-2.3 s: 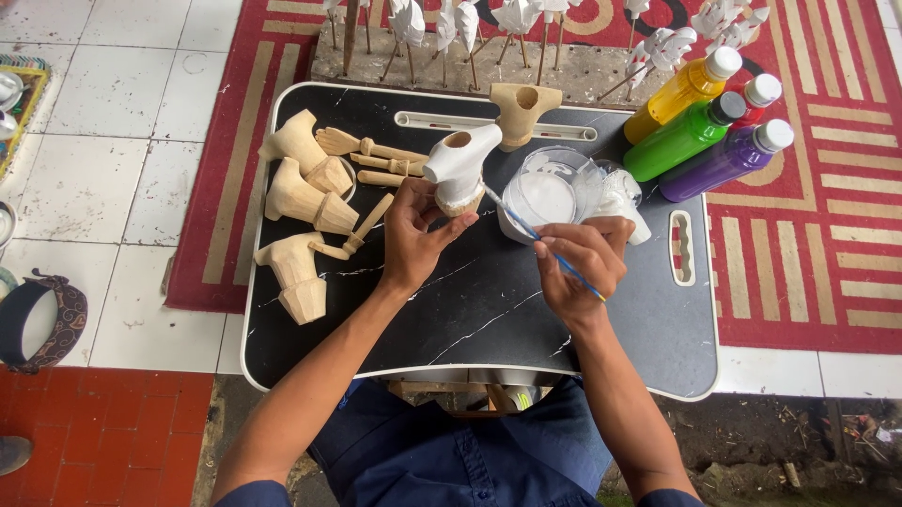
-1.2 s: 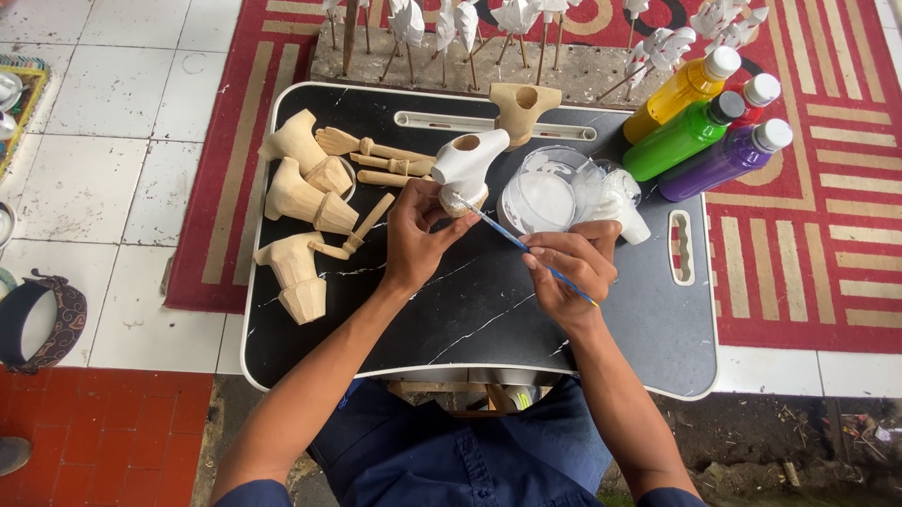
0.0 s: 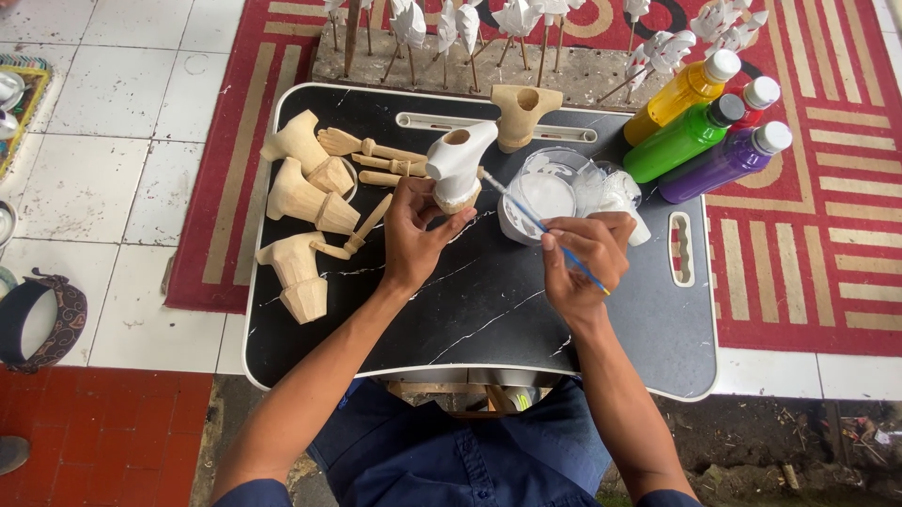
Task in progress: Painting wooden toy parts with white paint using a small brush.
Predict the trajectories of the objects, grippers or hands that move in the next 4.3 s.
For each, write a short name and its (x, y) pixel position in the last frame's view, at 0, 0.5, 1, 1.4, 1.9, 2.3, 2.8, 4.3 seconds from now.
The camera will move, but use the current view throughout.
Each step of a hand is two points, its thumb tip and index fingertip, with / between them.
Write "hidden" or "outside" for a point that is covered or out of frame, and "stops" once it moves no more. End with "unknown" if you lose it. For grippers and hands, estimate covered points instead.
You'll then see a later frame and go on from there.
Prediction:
small blue paintbrush: (543, 230) (516, 251) (557, 232) (539, 241) (554, 230) (551, 235) (546, 234) (542, 242)
right hand: (544, 232)/(547, 238) (516, 256)/(517, 257) (556, 234)/(570, 238) (534, 236)/(554, 244) (551, 228)/(569, 240) (544, 231)/(564, 243) (542, 231)/(566, 241) (539, 236)/(556, 249)

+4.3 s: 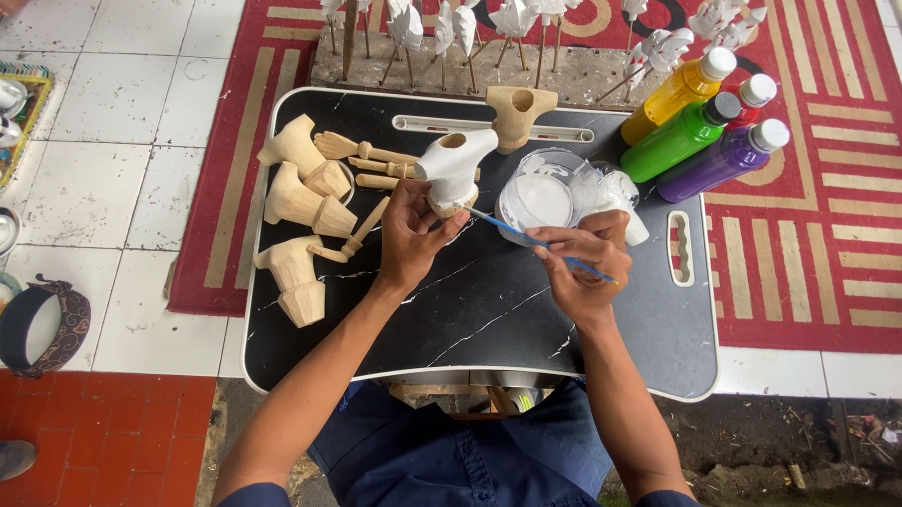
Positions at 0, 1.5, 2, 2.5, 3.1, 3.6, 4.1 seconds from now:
small blue paintbrush: (537, 244) (521, 251) (528, 244) (550, 232) (537, 242) (543, 236) (574, 223)
left hand: (473, 216)/(441, 192) (469, 219)/(445, 194) (475, 221)/(449, 194) (468, 213)/(446, 188) (470, 217)/(451, 187) (470, 215)/(450, 186) (462, 210)/(435, 174)
right hand: (534, 238)/(552, 250) (516, 248)/(530, 259) (525, 240)/(544, 249) (547, 227)/(569, 241) (530, 239)/(553, 251) (540, 232)/(554, 243) (572, 223)/(592, 237)

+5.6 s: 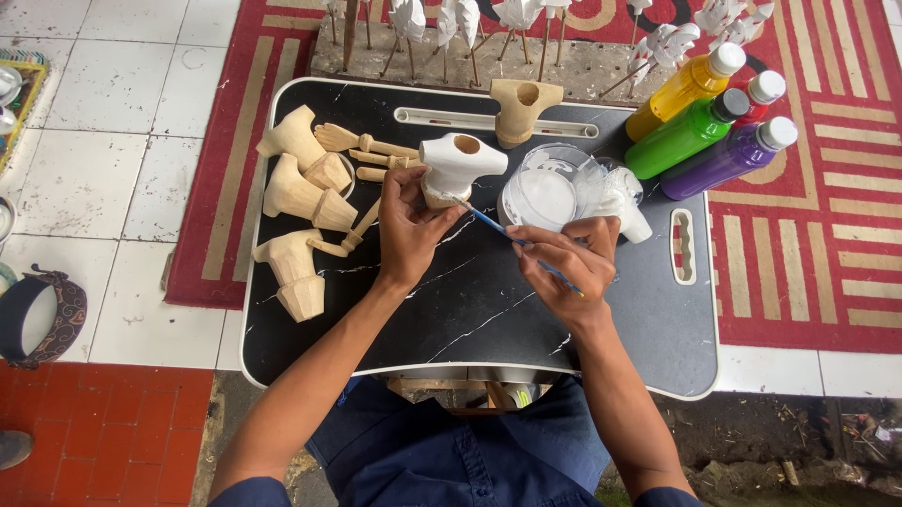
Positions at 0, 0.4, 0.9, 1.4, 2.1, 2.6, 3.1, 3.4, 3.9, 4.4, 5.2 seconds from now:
white-painted wooden toy torso: (457, 168) (457, 167) (445, 160) (464, 161) (461, 155) (476, 164) (478, 165) (473, 162) (480, 164) (478, 164) (466, 169)
small blue paintbrush: (521, 246) (518, 250) (571, 228) (553, 243) (574, 232) (559, 240) (572, 235) (579, 237) (557, 252) (558, 253) (550, 255)
left hand: (472, 208)/(430, 168) (477, 209)/(433, 170) (465, 204)/(430, 168) (472, 218)/(449, 168) (468, 210)/(455, 172) (469, 216)/(467, 183) (468, 218)/(470, 183) (466, 213)/(468, 178) (472, 215)/(468, 180) (471, 218)/(462, 171) (482, 222)/(458, 181)
right hand: (514, 242)/(519, 251) (511, 248)/(515, 256) (566, 228)/(583, 241) (548, 241)/(566, 251) (572, 234)/(586, 243) (554, 237)/(566, 243) (576, 229)/(580, 240) (592, 236)/(596, 244) (553, 248)/(566, 259) (559, 250)/(565, 261) (548, 255)/(557, 267)

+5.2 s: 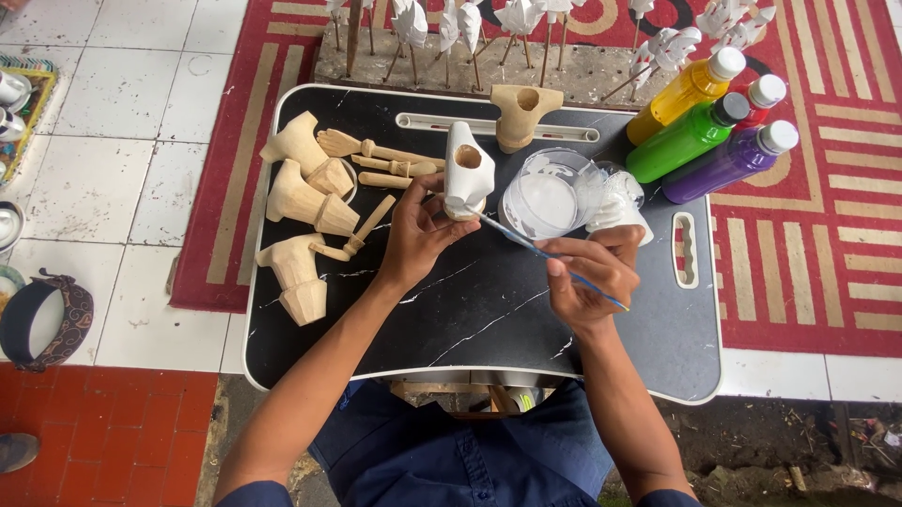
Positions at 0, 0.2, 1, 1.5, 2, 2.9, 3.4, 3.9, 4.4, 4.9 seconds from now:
white-painted wooden toy torso: (467, 173) (463, 174) (459, 171) (457, 170) (464, 176) (470, 182) (452, 169) stops
small blue paintbrush: (550, 259) (530, 255) (544, 253) (569, 236) (562, 249) (529, 261) (533, 258) (538, 251) (546, 242) (557, 240)
left hand: (482, 226)/(459, 186) (482, 225)/(459, 185) (480, 226)/(463, 179) (476, 227)/(465, 184) (481, 227)/(462, 191) (484, 224)/(443, 193) (471, 213)/(430, 188) (477, 214)/(439, 189) (475, 218)/(446, 190) (476, 224)/(462, 188)
right hand: (548, 259)/(557, 271) (529, 254)/(541, 264) (545, 248)/(554, 262) (569, 233)/(582, 243) (556, 242)/(565, 252) (520, 257)/(533, 264) (532, 255)/(543, 265) (532, 245)/(542, 255) (543, 240)/(554, 249) (555, 237)/(565, 244)

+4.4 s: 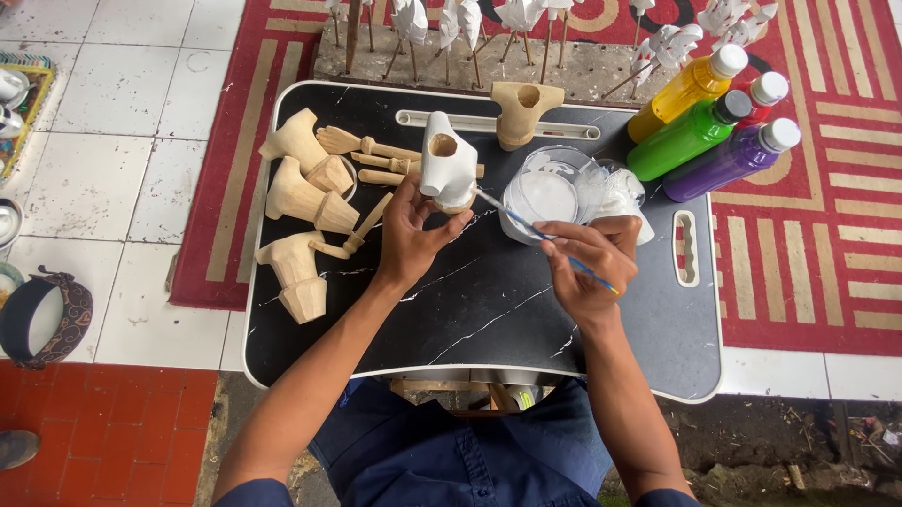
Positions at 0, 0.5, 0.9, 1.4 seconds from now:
left hand: (476, 216)/(447, 188) (477, 222)/(463, 186) stops

